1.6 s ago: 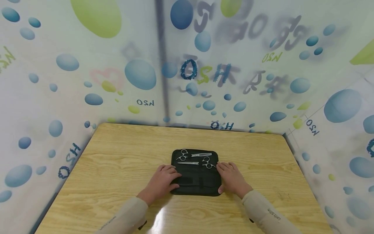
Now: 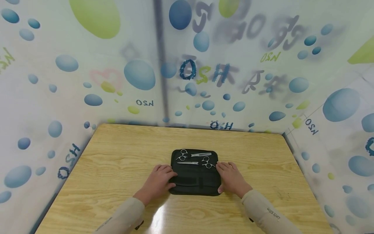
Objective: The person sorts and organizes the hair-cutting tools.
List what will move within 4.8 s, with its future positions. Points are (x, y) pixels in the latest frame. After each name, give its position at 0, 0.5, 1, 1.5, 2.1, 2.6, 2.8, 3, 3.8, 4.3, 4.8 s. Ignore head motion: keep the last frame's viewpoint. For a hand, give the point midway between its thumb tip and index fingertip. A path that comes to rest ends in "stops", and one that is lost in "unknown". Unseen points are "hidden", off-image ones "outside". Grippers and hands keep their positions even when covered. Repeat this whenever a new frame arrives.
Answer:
left hand: (173, 181) (175, 182) (174, 182) (173, 181) (169, 170) (166, 160) (167, 159) (168, 158) (170, 155) stops

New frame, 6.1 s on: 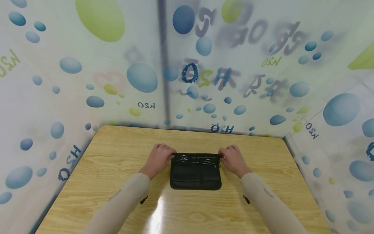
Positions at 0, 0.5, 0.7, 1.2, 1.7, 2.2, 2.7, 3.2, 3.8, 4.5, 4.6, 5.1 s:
left hand: (171, 155) (171, 164) (171, 169) (170, 179) (175, 176) (188, 178) stops
right hand: (216, 158) (217, 165) (218, 169) (219, 176) (219, 170) (217, 167) (217, 167) (221, 170) (218, 170) (220, 172) (221, 173) (222, 176)

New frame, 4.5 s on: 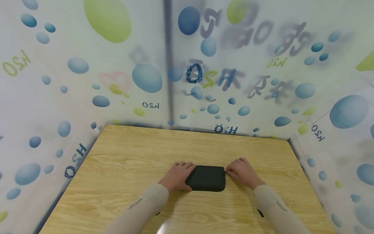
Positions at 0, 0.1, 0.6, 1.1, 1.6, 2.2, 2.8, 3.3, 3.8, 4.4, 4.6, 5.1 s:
right hand: (224, 173) (224, 173) (225, 177) (226, 183) (226, 187) (225, 190) (221, 195) (217, 196) (212, 196) stops

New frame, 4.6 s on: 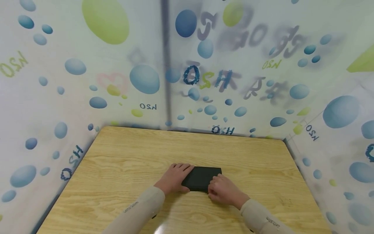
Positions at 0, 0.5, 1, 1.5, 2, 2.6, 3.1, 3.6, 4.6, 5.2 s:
black zippered scissor case: (198, 179) (198, 179) (197, 179) (197, 179) (197, 178) (198, 174) (198, 169) stops
left hand: (189, 178) (182, 178) (181, 178) (181, 178) (181, 178) (184, 179) (188, 179) (192, 181) stops
right hand: (207, 195) (207, 195) (206, 195) (201, 195) (195, 195) (200, 189) (206, 181) (208, 172) (210, 167) (210, 169)

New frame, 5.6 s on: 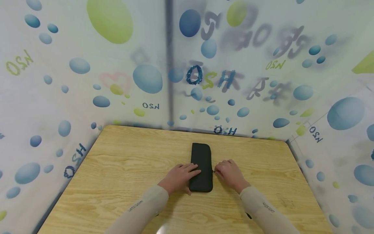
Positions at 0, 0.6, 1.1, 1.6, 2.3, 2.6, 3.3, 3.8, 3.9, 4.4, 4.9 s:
right hand: (212, 173) (213, 177) (213, 181) (213, 184) (212, 188) (212, 189) (211, 191) (208, 194) (208, 195) (205, 197) (202, 197)

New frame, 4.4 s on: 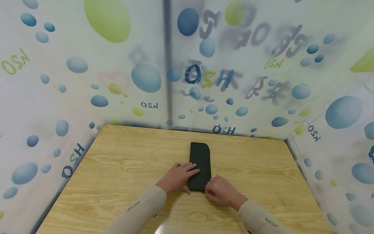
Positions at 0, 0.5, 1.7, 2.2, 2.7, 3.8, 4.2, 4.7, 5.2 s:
right hand: (203, 196) (200, 196) (197, 195) (194, 196) (191, 195) (191, 196) (204, 190) (226, 175) (235, 172)

